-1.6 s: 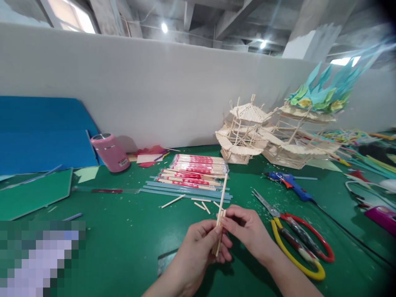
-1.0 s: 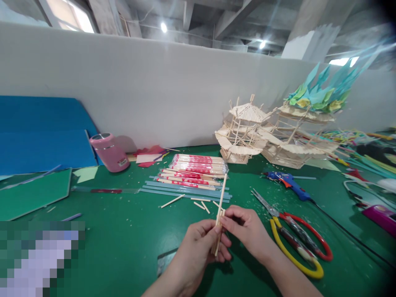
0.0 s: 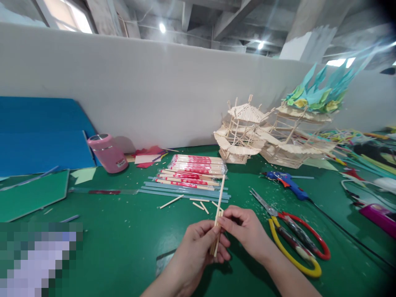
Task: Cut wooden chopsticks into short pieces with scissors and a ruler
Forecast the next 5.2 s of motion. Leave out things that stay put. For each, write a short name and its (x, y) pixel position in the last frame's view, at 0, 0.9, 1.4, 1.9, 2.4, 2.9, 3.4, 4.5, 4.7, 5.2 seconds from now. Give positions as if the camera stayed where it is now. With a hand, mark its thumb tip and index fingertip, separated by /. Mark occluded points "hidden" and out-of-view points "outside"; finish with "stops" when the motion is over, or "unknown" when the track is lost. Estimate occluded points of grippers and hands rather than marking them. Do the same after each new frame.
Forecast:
long wooden chopstick: (218, 211) (218, 212) (219, 212) (220, 212) (242, 203) (229, 218) (228, 217) (223, 212) (223, 214) (223, 216)
bunch of short chopstick pieces: (217, 233) (216, 234) (216, 234) (216, 236) (223, 244) (216, 232) stops
left hand: (224, 224)/(227, 235) (222, 224)/(227, 235) (222, 224)/(227, 235) (223, 227)/(228, 236) (229, 236)/(233, 247) (223, 225)/(226, 233) (224, 227)/(228, 234) (223, 224)/(224, 230) stops
right hand: (220, 219)/(223, 230) (220, 219)/(223, 228) (219, 219)/(223, 229) (224, 213)/(222, 218) (250, 193)/(242, 195) (232, 206)/(228, 214) (230, 207)/(228, 214) (225, 213)/(221, 221) stops

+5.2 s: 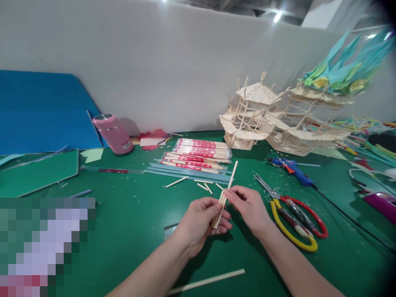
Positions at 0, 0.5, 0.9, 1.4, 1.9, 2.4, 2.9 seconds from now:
right hand: (226, 191)/(226, 201) (226, 192)/(225, 202) (226, 193)/(222, 200) (225, 194)/(225, 203) (224, 193)/(224, 203) (224, 194)/(221, 202) (232, 188)/(225, 185)

